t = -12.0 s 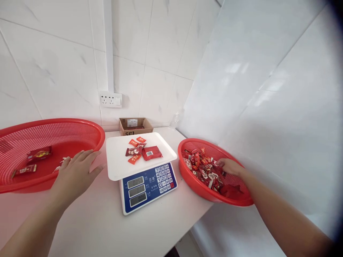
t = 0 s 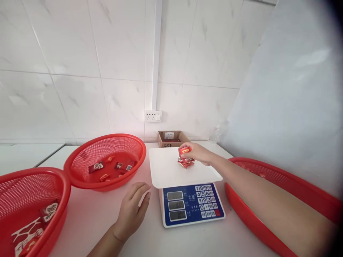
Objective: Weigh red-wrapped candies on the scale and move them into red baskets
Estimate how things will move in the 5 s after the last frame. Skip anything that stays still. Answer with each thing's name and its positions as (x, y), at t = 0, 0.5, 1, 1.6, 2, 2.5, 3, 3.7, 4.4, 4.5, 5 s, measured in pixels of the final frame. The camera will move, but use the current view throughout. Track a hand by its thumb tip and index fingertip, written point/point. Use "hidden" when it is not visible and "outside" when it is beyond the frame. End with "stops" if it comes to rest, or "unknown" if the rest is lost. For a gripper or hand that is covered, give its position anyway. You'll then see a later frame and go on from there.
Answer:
handful of red-wrapped candies: (185, 157) (185, 158) (185, 165) (189, 169) (184, 168) stops
right hand: (182, 156)/(180, 150) (185, 161)/(180, 154) (187, 162)/(182, 158) (198, 166)/(191, 163) (190, 162)/(185, 162) (193, 159)/(185, 158) (195, 170)/(189, 167) (190, 167)/(184, 162) (190, 174)/(184, 159) (191, 173)/(184, 159) (194, 171)/(190, 165)

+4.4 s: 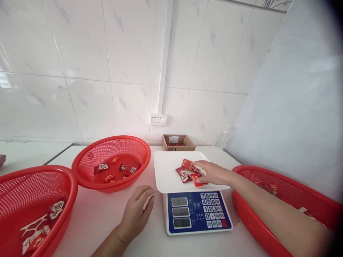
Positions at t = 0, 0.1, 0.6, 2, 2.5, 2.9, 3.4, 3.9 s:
right hand: (196, 180)/(189, 164) (197, 180)/(190, 164) (200, 177)/(195, 170) (292, 210)/(287, 208) (304, 232)/(283, 214) (297, 206)/(275, 187) (207, 167)/(203, 156) (191, 183)/(187, 177)

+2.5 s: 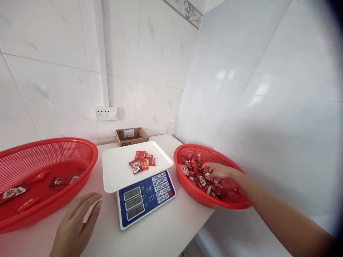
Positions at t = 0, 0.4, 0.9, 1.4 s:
right hand: (210, 179)/(202, 172) (207, 164)/(198, 156) (154, 154)/(152, 145) (140, 173)/(138, 169)

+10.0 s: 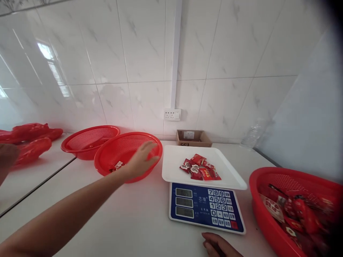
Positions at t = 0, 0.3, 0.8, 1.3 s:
left hand: (156, 156)/(155, 145) (206, 177)/(202, 162) (171, 150)/(179, 144) (149, 174)/(148, 169)

